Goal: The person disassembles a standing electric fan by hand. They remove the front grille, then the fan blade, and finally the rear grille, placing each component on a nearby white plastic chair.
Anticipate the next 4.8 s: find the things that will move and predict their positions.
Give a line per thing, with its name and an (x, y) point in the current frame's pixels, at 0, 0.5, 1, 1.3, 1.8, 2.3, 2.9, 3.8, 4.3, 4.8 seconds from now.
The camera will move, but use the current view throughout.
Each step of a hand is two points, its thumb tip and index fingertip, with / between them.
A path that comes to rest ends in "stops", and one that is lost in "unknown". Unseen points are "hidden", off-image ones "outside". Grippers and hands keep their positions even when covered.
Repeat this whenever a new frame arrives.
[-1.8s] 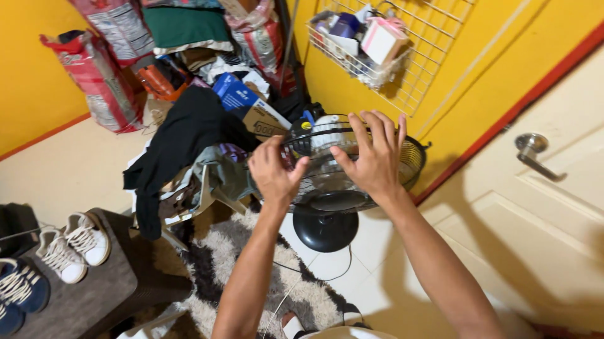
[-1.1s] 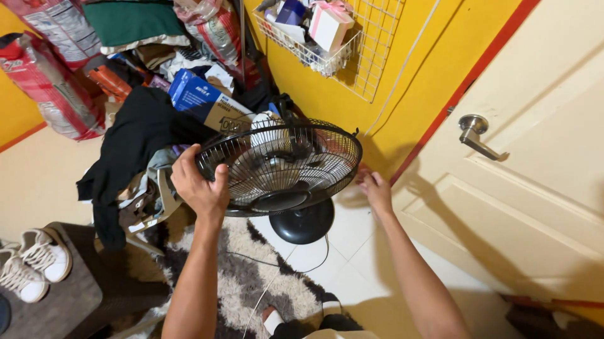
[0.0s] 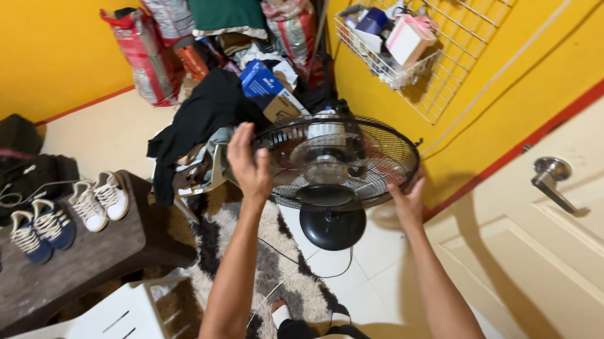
black wire front fan grille: (330, 177) (329, 177) (331, 175) (330, 175) (329, 179) (312, 206) (305, 233) (255, 247) (140, 283) outside
left hand: (258, 148)/(245, 127) (241, 171)/(241, 161) (241, 172)/(237, 164) (242, 175)/(237, 167) (236, 180)/(233, 169) (217, 196)/(220, 182) (210, 217)/(217, 203) (151, 265)/(161, 248) outside/(44, 336) outside
right hand: (389, 186)/(417, 167) (390, 188)/(420, 165) (390, 187)/(428, 165) (390, 187)/(428, 167) (390, 194)/(431, 171) (400, 224)/(418, 195) (411, 268)/(411, 238) (352, 243)/(342, 223) (226, 236)/(221, 223) (115, 272)/(114, 257)

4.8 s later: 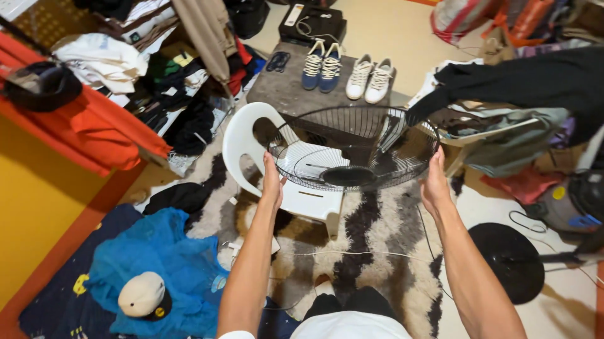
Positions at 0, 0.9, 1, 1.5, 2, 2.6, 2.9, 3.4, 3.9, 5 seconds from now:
black wire front fan grille: (353, 153) (334, 147) (334, 146) (321, 145) (313, 156) (312, 171) (310, 173) (311, 178) (310, 176) (330, 175)
left hand: (265, 155)/(269, 150) (263, 164)/(257, 148) (264, 165)/(256, 150) (259, 170)/(255, 154) (256, 175)/(253, 162) (270, 182)/(264, 178) (272, 182)/(267, 179) (274, 188)/(269, 182) (277, 184)/(267, 177) (401, 177)/(396, 150)
right hand: (437, 154)/(434, 141) (405, 137)/(401, 125) (405, 136)/(400, 126) (385, 146)/(385, 129) (374, 165)/(374, 146) (362, 178)/(361, 162) (358, 180)/(357, 166) (355, 184)/(352, 172) (350, 179)/(355, 165) (491, 235)/(530, 221)

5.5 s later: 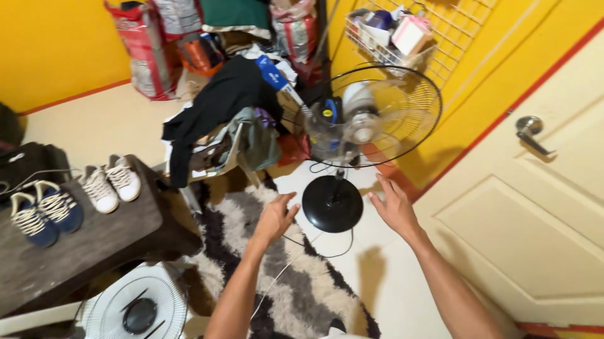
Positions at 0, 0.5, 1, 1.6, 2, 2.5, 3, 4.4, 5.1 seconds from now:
left hand: (298, 208)/(294, 195) (330, 168)/(330, 160) (345, 138)/(344, 134) (354, 130)/(351, 119) (358, 135)/(355, 118) (359, 131)/(352, 123) (357, 133)/(351, 127) (357, 132)/(350, 128) (359, 134)/(350, 122)
right hand: (371, 196)/(379, 175) (377, 175)/(382, 162) (370, 154)/(371, 156) (370, 146)/(376, 129) (367, 147)/(374, 134) (363, 138)/(376, 141) (368, 136)/(377, 140) (379, 147)/(368, 153) (366, 137)/(377, 137)

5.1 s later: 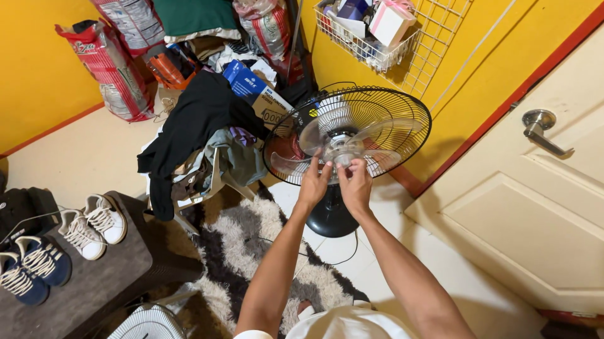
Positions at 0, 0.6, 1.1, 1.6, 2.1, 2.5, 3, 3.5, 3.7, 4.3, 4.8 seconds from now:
left hand: (329, 163)/(319, 148) (328, 164)/(317, 145) (323, 165)/(315, 150) (325, 171)/(331, 167) (324, 172)/(329, 163) (324, 175)/(329, 167) stops

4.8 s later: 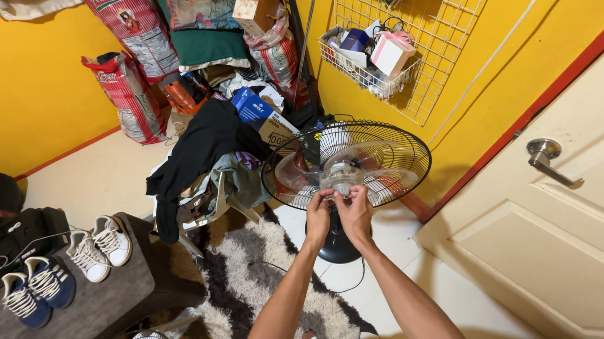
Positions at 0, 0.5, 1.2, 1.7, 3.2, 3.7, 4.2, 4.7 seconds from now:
left hand: (325, 200)/(333, 193) (329, 201)/(336, 194) (323, 201)/(322, 182) stops
right hand: (335, 194)/(352, 189) (345, 191)/(345, 196) (334, 194)/(351, 190) (347, 187)/(346, 196) (348, 189)/(347, 196) (345, 190)/(345, 198) (334, 194)/(352, 192) (347, 189)/(348, 197)

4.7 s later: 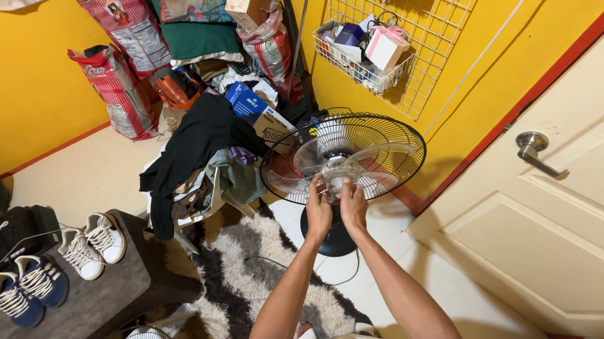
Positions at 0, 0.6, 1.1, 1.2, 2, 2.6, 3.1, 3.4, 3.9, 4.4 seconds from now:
small round white blade cap: (340, 184) (338, 183) (339, 183) (339, 183) (338, 184) (338, 183) (340, 184) (338, 186) (343, 184) (333, 202)
left hand: (324, 195)/(320, 174) (322, 192)/(325, 182) (324, 194)/(327, 181) (324, 194)/(327, 182) (324, 195)/(328, 182) (324, 194)/(328, 183) (325, 193)/(329, 182) (324, 194)/(329, 183) (330, 191)/(333, 183) (324, 204)/(326, 199)
right hand: (344, 182)/(345, 190) (344, 182)/(339, 191) (337, 184)/(344, 190) (342, 182)/(340, 191) (345, 180)/(337, 192) (343, 180)/(340, 191) (335, 186)/(344, 192) (346, 186)/(333, 196) (342, 193)/(339, 186) (334, 210)/(332, 197)

